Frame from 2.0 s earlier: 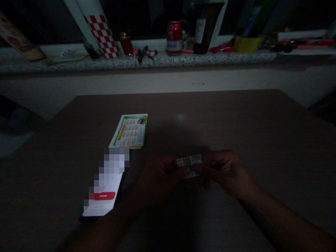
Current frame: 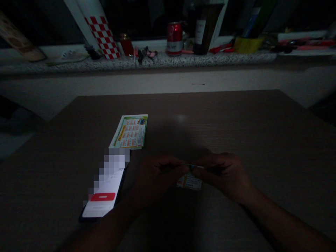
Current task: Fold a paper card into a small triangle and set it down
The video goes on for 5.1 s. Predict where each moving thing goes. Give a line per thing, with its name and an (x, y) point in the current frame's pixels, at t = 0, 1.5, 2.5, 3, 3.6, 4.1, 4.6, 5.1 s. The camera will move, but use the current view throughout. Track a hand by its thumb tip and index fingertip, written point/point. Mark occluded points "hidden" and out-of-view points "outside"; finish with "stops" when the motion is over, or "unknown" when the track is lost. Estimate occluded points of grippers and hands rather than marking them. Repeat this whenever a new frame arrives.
small folded printed paper card: (190, 178) (193, 183) (190, 166) (190, 163) (188, 157) (188, 167) (190, 179) (191, 171)
left hand: (187, 168)/(189, 169) (192, 175)/(190, 182) (185, 166)/(184, 168) (192, 173)/(189, 168) (191, 171)/(189, 163) (183, 159)/(186, 157) (188, 168)/(189, 173) (187, 166)/(188, 169)
right hand: (192, 173)/(189, 169) (192, 172)/(191, 174) (192, 168)/(191, 165) (192, 171)/(192, 171) (192, 167)/(193, 169) (199, 167)/(188, 161) (189, 171)/(189, 177) (193, 165)/(190, 166)

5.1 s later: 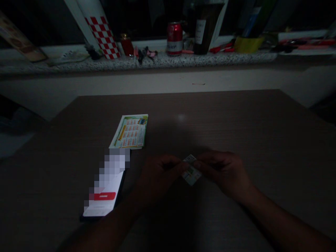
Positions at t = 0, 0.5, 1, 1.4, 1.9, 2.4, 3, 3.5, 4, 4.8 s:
small folded printed paper card: (191, 170) (190, 160) (193, 162) (193, 166) (193, 172) (195, 182) (196, 183) (196, 180) (194, 182) (195, 186)
left hand: (188, 165)/(188, 168) (192, 174)/(180, 145) (187, 171)/(190, 167) (186, 175)/(188, 169) (184, 180)/(188, 179) (191, 185)/(194, 190) (194, 193)/(196, 200) (185, 186)/(191, 190) (189, 186)/(193, 189) (191, 191)/(195, 192)
right hand: (193, 165)/(190, 165) (197, 159)/(193, 154) (201, 163)/(199, 159) (202, 168)/(201, 166) (204, 174)/(202, 175) (199, 187)/(199, 189) (201, 189)/(203, 195) (210, 179)/(211, 185) (201, 186)/(199, 184) (198, 189)/(197, 192)

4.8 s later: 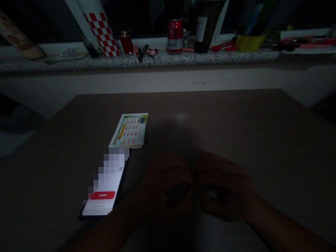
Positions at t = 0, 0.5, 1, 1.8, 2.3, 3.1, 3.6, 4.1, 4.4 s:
small folded printed paper card: (195, 185) (208, 176) (199, 172) (193, 185) (195, 179) (192, 176) (195, 168) (195, 182) (194, 178)
left hand: (191, 190)/(195, 192) (181, 183)/(185, 183) (184, 175)/(187, 174) (187, 185)/(191, 191) (180, 180)/(184, 181) (186, 180)/(189, 180) (187, 173)/(189, 172) (191, 185)/(194, 184) (190, 184)/(192, 188)
right hand: (198, 189)/(196, 192) (221, 173)/(222, 177) (208, 172)/(208, 170) (199, 188)/(193, 189) (208, 179)/(206, 179) (198, 179)/(194, 178) (206, 171)/(206, 168) (200, 184)/(197, 185) (199, 186)/(199, 189)

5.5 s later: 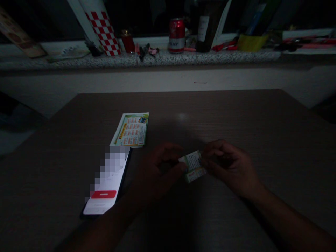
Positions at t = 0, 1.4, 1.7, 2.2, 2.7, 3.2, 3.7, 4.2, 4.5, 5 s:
small folded printed paper card: (193, 166) (196, 170) (195, 169) (195, 170) (196, 170) (194, 173) (192, 176) (195, 174) (195, 174) (197, 178)
left hand: (185, 165)/(183, 154) (181, 179)/(187, 171) (184, 173)/(185, 173) (185, 169)/(186, 172) (183, 168)/(182, 175) (189, 169)/(187, 161) (189, 165)/(190, 172) (186, 165)/(186, 169) stops
right hand: (202, 160)/(203, 156) (211, 178)/(207, 172) (210, 174)/(207, 173) (205, 170)/(210, 176) (204, 168)/(211, 176) (200, 170)/(208, 177) (199, 170)/(205, 168) (192, 177)/(193, 181) (195, 174)/(191, 180) (204, 168)/(207, 187)

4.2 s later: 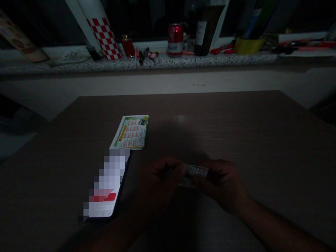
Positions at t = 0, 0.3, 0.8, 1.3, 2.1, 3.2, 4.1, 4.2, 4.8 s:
small folded printed paper card: (193, 176) (193, 176) (195, 180) (195, 175) (199, 173) (196, 157) (193, 158) stops
left hand: (185, 167)/(185, 171) (184, 166)/(185, 172) (186, 167)/(185, 173) (184, 166)/(183, 173) (185, 165)/(184, 172) (180, 161)/(182, 164) (179, 159)/(184, 158) (181, 164)/(187, 161) (182, 170)/(187, 163)
right hand: (190, 179)/(192, 182) (194, 176)/(190, 182) (202, 170)/(206, 188) (196, 176)/(191, 184) (190, 180)/(191, 186) (196, 175)/(198, 175) (203, 164)/(203, 159) (202, 167)/(201, 159) (202, 172)/(204, 166)

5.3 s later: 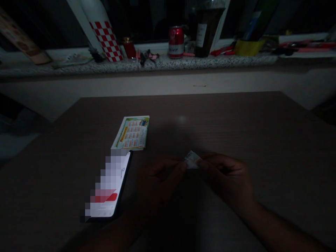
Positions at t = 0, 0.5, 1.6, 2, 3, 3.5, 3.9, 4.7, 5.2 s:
small folded printed paper card: (192, 160) (192, 161) (188, 169) (192, 172) (197, 175) (200, 179) (197, 176) (197, 172) (195, 171)
left hand: (183, 165)/(186, 166) (185, 164)/(182, 167) (185, 163)/(189, 166) (185, 166)/(186, 171) (190, 169)/(190, 173) (193, 171)/(193, 178) (191, 169)/(191, 174) (190, 167)/(189, 172) (189, 165)/(187, 170)
right hand: (199, 165)/(201, 168) (198, 163)/(204, 170) (194, 169)/(200, 174) (195, 168)/(198, 162) (200, 175)/(214, 196) (207, 167)/(219, 188) (208, 167)/(220, 188) (191, 188)/(211, 200) (192, 192)/(203, 200)

